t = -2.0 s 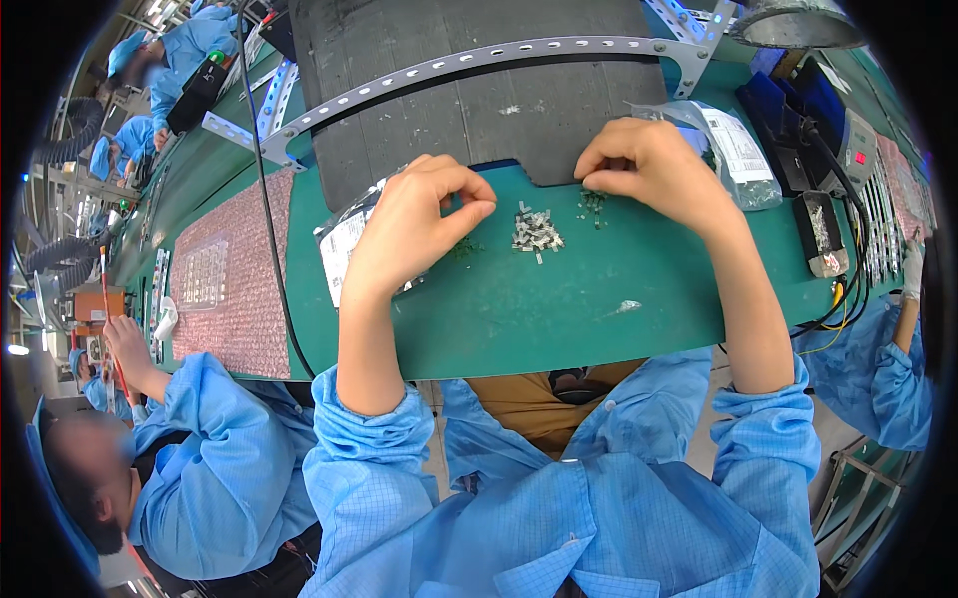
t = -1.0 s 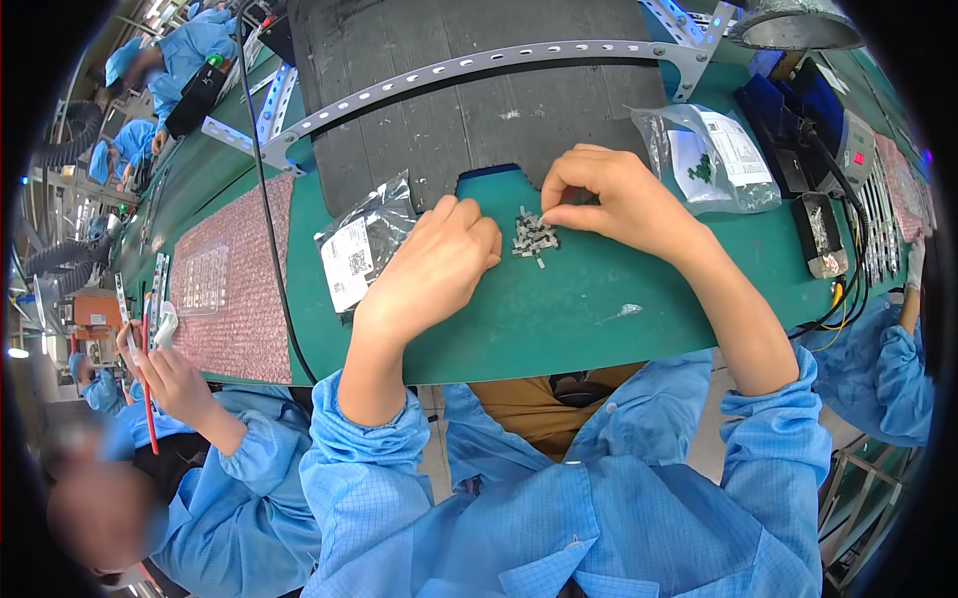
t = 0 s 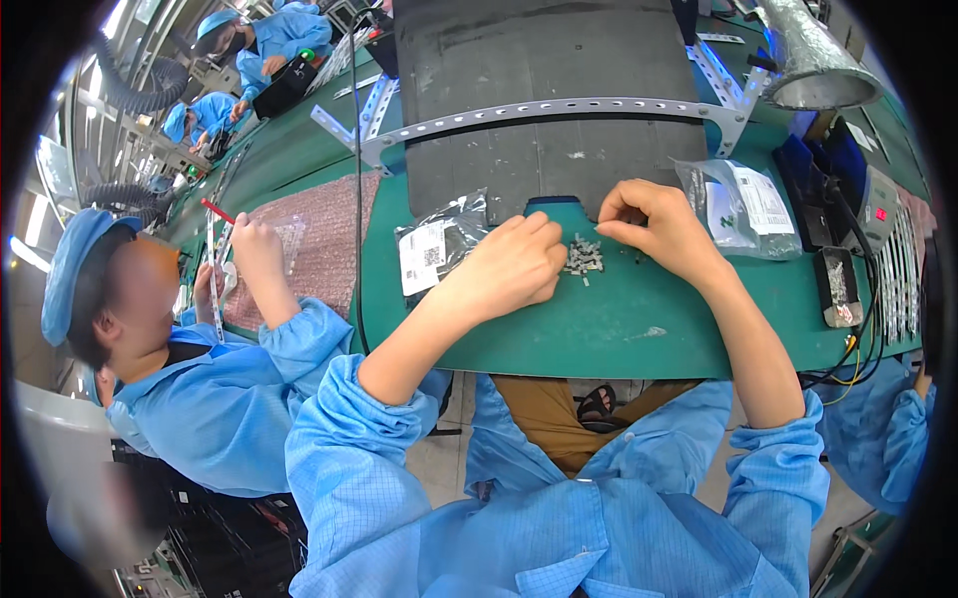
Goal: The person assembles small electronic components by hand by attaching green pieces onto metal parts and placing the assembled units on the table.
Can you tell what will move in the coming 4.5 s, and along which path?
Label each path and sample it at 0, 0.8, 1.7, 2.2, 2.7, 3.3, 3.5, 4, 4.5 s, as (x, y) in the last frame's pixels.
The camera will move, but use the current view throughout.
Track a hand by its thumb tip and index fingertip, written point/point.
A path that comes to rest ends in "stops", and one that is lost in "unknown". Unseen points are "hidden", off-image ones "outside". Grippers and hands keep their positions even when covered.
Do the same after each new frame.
small metal part: (596, 227) (610, 193) (607, 200) (603, 206) (605, 209) (603, 210) (603, 214) (604, 205) (604, 199)
tiny green piece: hidden (588, 189) (600, 203) (601, 206) (603, 208) (599, 207) (599, 209) (601, 203) (603, 197)
left hand: (547, 272)/(540, 265) (577, 190)/(582, 181) (594, 204)/(586, 192) (596, 206)/(588, 195) (597, 205)/(588, 191) (593, 204)/(587, 194) (595, 206)/(587, 197) (596, 203)/(589, 194) (598, 205)/(597, 202)
right hand: (607, 230)/(613, 220) (621, 196)/(617, 185) (616, 201)/(623, 193) (613, 208)/(618, 200) (611, 202)/(608, 201) (609, 199)/(606, 200) (609, 202)/(605, 203) (613, 205)/(612, 198) (613, 198)/(611, 197)

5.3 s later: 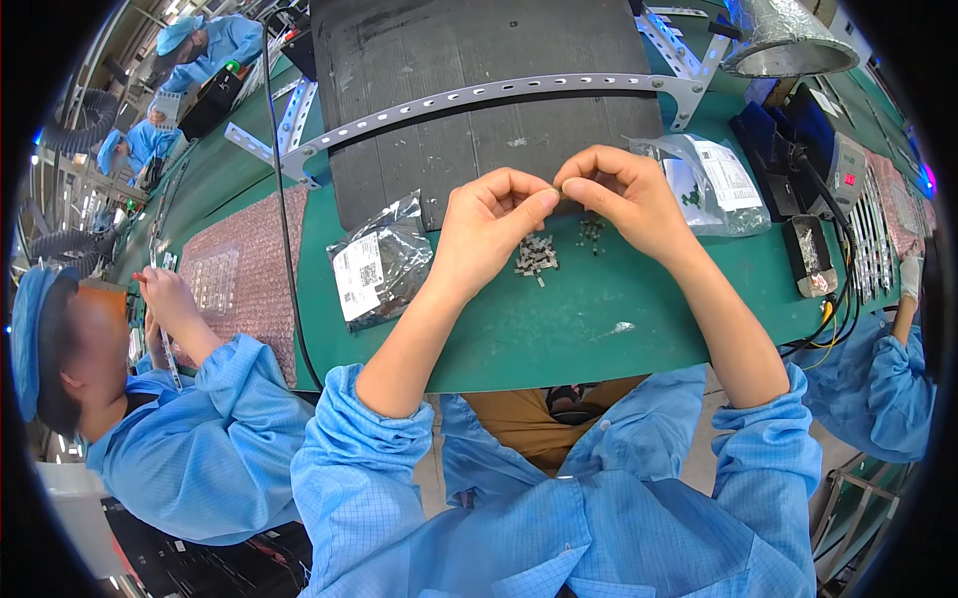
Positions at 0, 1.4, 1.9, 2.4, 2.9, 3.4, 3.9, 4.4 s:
small metal part: hidden hidden hidden (524, 229) (529, 214) (535, 209) (543, 201) (558, 185)
tiny green piece: hidden hidden hidden hidden hidden hidden (530, 206) (544, 190)
right hand: (568, 188)/(568, 185) (582, 210)/(575, 200) (538, 238)/(535, 227) (539, 231)/(543, 220) (549, 218)/(543, 207) (553, 215)/(549, 201) (559, 199)/(557, 192) (567, 181)/(567, 173)

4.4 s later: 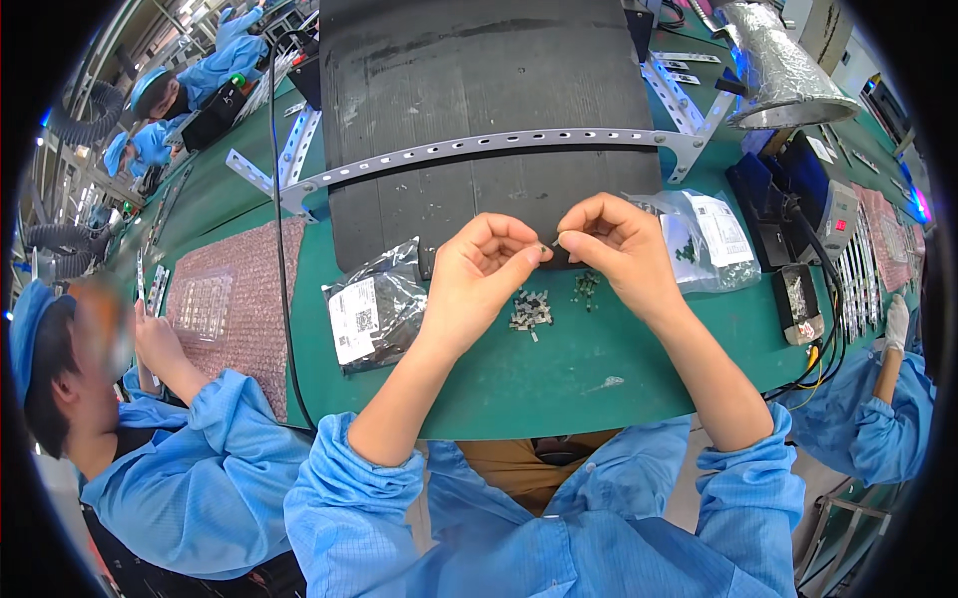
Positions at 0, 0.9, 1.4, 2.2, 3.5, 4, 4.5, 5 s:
small metal part: hidden hidden hidden hidden hidden hidden (515, 294) (532, 271)
left hand: (537, 253)/(536, 237) (533, 254)/(538, 239) (536, 252)/(530, 237) (538, 254)/(525, 234) (532, 258)/(520, 230) (464, 268)/(460, 261) (477, 303)/(472, 295) (505, 285)/(501, 274)
right hand: (565, 239)/(565, 230) (561, 244)/(556, 227) (561, 242)/(556, 224) (566, 236)/(558, 222) (565, 255)/(567, 252) (563, 272)/(562, 262) (529, 291)/(530, 278) (543, 273)/(546, 262)

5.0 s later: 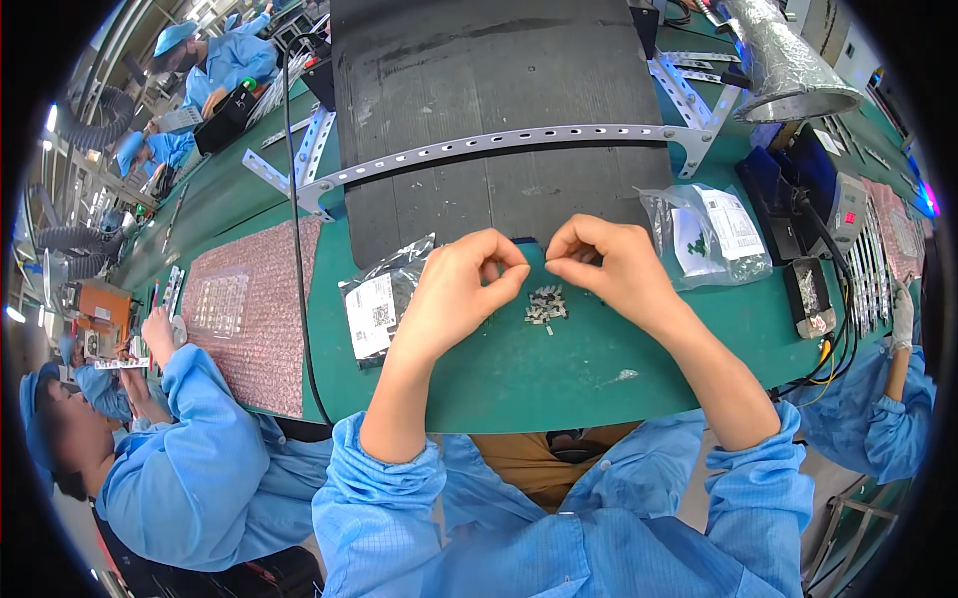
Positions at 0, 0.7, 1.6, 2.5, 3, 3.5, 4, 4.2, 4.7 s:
small metal part: (546, 265) (559, 241) (560, 239) (561, 240) (561, 240) (554, 240) (545, 238) (555, 247) (593, 275)
tiny green piece: (528, 268) (547, 239) (554, 241) (558, 242) (558, 242) (553, 240) (543, 238) (554, 247) (592, 275)
left hand: (520, 279)/(515, 269) (537, 244)/(541, 232) (545, 242)/(543, 230) (552, 250)/(538, 237) (550, 248)/(538, 236) (546, 247)/(534, 235) (540, 244)/(525, 227) (544, 246)/(529, 226) (493, 255)/(493, 246)
right hand: (557, 267)/(560, 256) (574, 245)/(568, 235) (574, 238)/(570, 218) (576, 240)/(571, 203) unknown

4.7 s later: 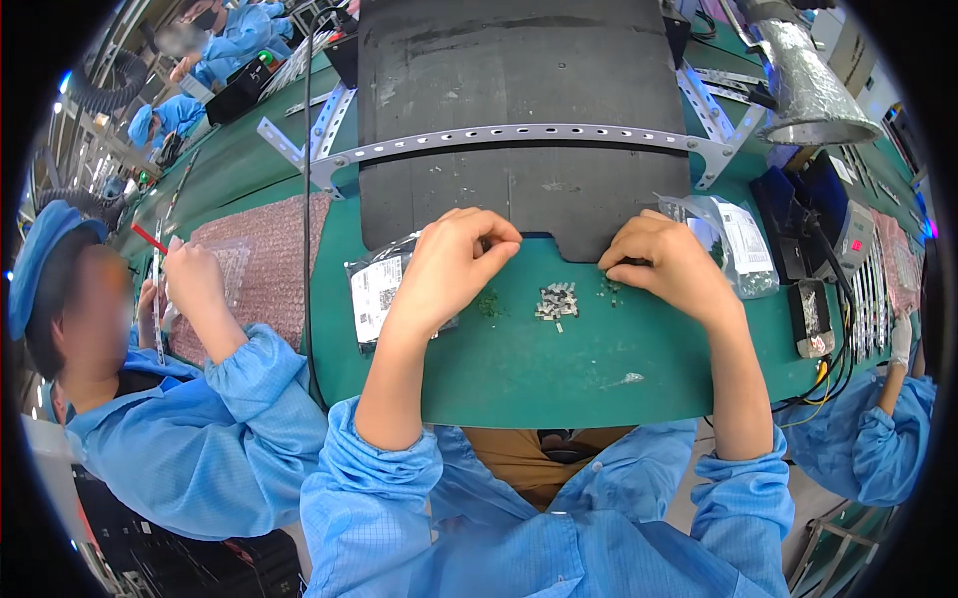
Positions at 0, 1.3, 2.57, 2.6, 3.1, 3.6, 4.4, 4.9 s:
small metal part: hidden hidden hidden hidden (552, 289) (579, 246) stops
tiny green piece: hidden hidden (542, 239) (542, 239) (546, 235) (554, 239) (572, 251) (572, 250)
left hand: (509, 246)/(509, 237) (519, 298)/(517, 296) (530, 244)/(535, 239) (530, 243)/(535, 237) (535, 236)/(542, 228) (549, 240)/(547, 229) (565, 250)/(556, 238) (564, 252)/(556, 241)
right hand: (618, 277)/(614, 264) (575, 276)/(581, 268) (576, 281)/(570, 267) (575, 280)/(570, 267) (567, 291)/(562, 282) (588, 262)/(585, 252) (590, 255)/(590, 242) (590, 254)/(591, 242)

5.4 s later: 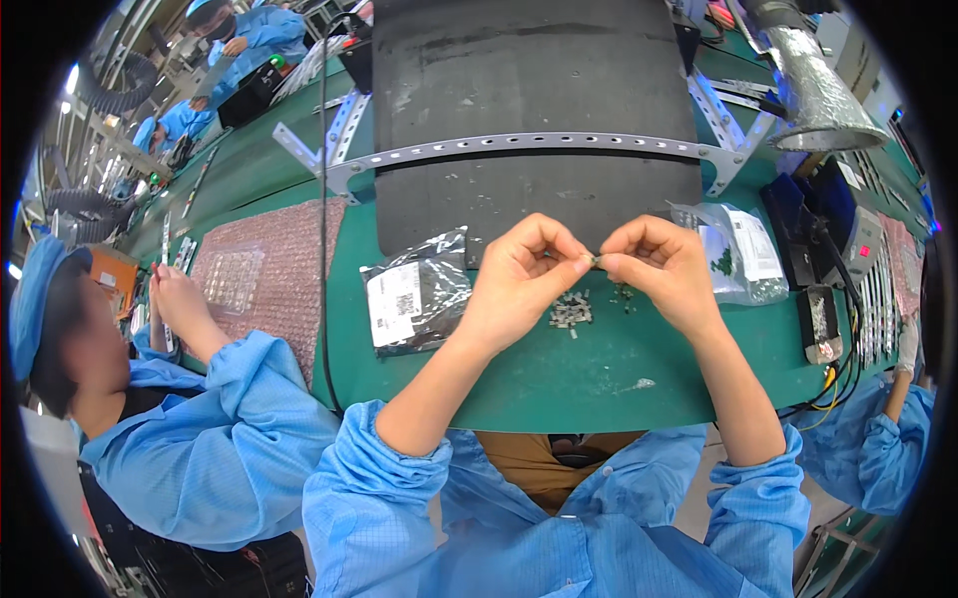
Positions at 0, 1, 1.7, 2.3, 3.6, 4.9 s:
left hand: (584, 262)/(572, 254) (584, 257)/(573, 248) (581, 262)/(570, 253) (580, 265)/(570, 257) (569, 256)/(562, 239) (519, 313)/(517, 307)
right hand: (607, 262)/(611, 252) (609, 251)/(619, 249) (604, 262)/(620, 246) (599, 264)/(613, 251) (614, 261)/(613, 256) (583, 280)/(590, 274)

